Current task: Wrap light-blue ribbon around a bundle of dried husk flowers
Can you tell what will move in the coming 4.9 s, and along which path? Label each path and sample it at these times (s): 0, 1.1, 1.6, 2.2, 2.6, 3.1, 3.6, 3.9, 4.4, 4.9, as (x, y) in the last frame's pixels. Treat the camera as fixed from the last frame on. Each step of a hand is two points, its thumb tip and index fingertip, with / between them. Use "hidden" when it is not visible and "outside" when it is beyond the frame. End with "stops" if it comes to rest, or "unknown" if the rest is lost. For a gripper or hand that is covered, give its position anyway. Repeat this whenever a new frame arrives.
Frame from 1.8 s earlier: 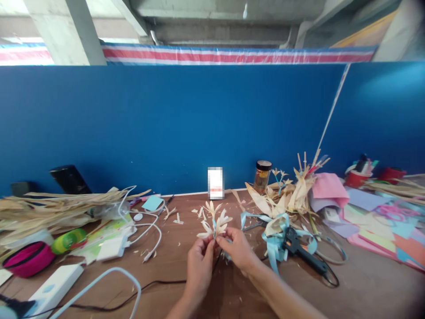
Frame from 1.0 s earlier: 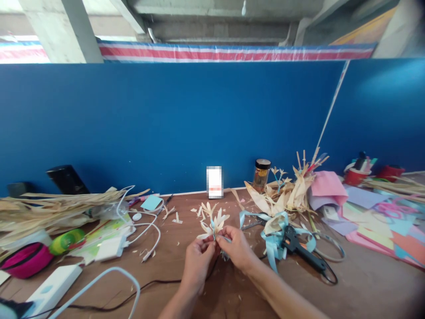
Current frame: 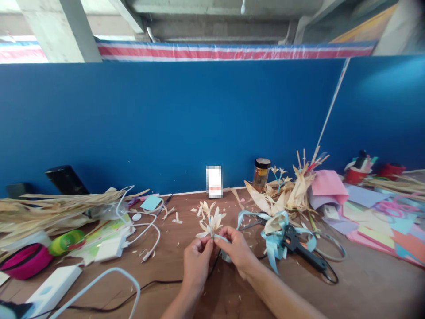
left hand: (214, 239)/(216, 237) (215, 241)/(217, 239) (215, 243)/(217, 241) (214, 241)/(216, 237) (215, 243)/(217, 244) (218, 245)/(223, 242) (215, 241)/(218, 242) (217, 244)/(222, 247) (218, 241)/(219, 243) (219, 240)/(217, 243)
right hand: (216, 237)/(221, 240) (217, 239)/(215, 241) (217, 240)/(212, 243) (218, 240)/(212, 241) (217, 239)/(214, 243) (221, 236)/(219, 240) stops

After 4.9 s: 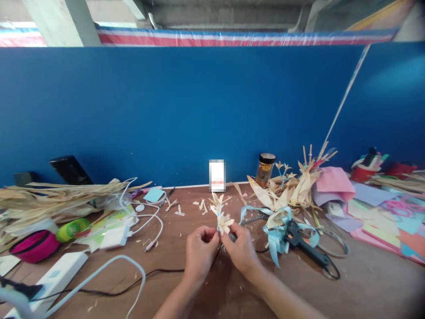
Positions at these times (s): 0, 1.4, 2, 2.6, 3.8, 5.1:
left hand: (221, 233)/(219, 236) (226, 233)/(228, 227) (224, 234)/(224, 236) (222, 232)/(224, 233) (225, 231)/(227, 238) (222, 232)/(223, 239)

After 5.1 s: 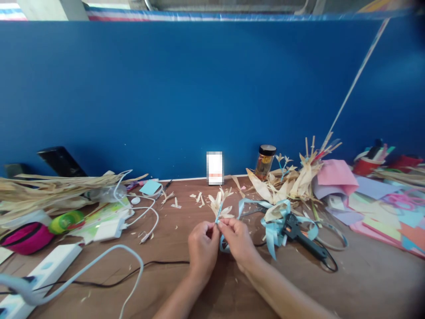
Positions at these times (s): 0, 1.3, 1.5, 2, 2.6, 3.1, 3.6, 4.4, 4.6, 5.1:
left hand: (218, 225)/(219, 232) (222, 226)/(222, 225) (222, 228)/(222, 231) (219, 226)/(222, 228) (217, 227)/(220, 229) (217, 231)/(220, 227) (221, 226)/(224, 224) (220, 226)/(222, 228) (220, 226)/(222, 228) (217, 228)/(220, 231)

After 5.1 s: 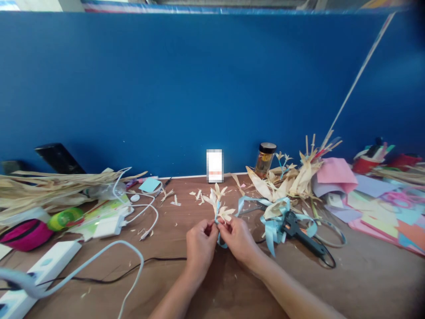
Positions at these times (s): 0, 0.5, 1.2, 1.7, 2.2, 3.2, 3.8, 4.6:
dried husk flower bundle: (218, 206) (222, 203) (219, 203) (222, 203) (221, 202) (215, 203) (213, 202) (171, 196)
left hand: (217, 225)/(220, 228) (219, 229)/(223, 220) (221, 223)/(224, 228) (217, 227)/(220, 231) (221, 221)/(224, 218) (218, 223)/(219, 222) (216, 221)/(217, 221) (182, 208)/(180, 207)
right hand: (220, 224)/(218, 228) (223, 218)/(223, 225) (222, 221)/(220, 226) (220, 221)/(217, 226) (222, 218)/(222, 223) (221, 222)/(219, 228) (220, 219)/(221, 225) (232, 234)/(232, 236)

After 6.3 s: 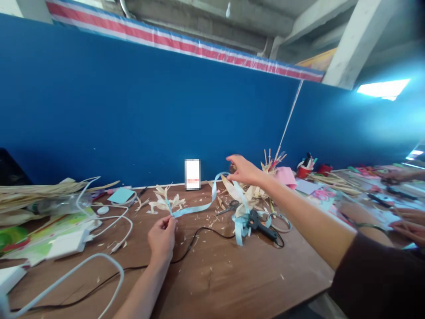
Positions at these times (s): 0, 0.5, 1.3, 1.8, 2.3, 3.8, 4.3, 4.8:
dried husk flower bundle: (167, 203) (168, 203) (166, 203) (183, 197) (192, 199) (183, 204) stops
light-blue ribbon: (240, 218) (241, 217) (256, 223) (256, 218) (251, 225) (247, 224) (250, 223) (231, 220)
black hot glue gun: (260, 226) (264, 221) (300, 196) (289, 205) (277, 195) (258, 193) (272, 194) (245, 204)
left hand: (175, 217)/(174, 215) (176, 218)/(175, 216) (175, 217)/(172, 215) (191, 213)/(190, 211) (198, 216)/(198, 216) (190, 221)/(188, 220) stops
right hand: (231, 178)/(229, 164) (273, 230)/(270, 226) (315, 205)/(307, 206) (300, 213)/(291, 208) (284, 204)/(279, 200) (263, 201)/(261, 194) (275, 203)/(273, 200) (244, 215)/(243, 211)

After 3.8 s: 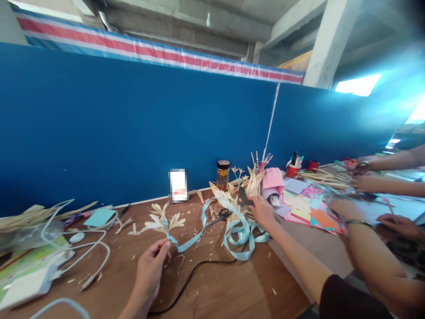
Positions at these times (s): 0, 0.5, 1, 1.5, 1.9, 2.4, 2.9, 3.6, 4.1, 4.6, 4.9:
light-blue ribbon: (237, 234) (238, 234) (218, 233) (212, 228) (212, 228) (212, 228) (207, 223) (230, 195) (227, 200) (227, 207) (225, 207)
black hot glue gun: (245, 200) (256, 201) (228, 216) (256, 213) (271, 228) (264, 227) (266, 232) stops
right hand: (251, 207)/(249, 200) (262, 209)/(261, 206) (231, 226)/(230, 221) (260, 220)/(258, 215) (279, 236)/(277, 229) (261, 235)/(259, 224) (224, 223)/(223, 224) (241, 175)/(238, 176) (237, 184)/(230, 182) (233, 187)/(227, 186) (229, 189)/(224, 188)

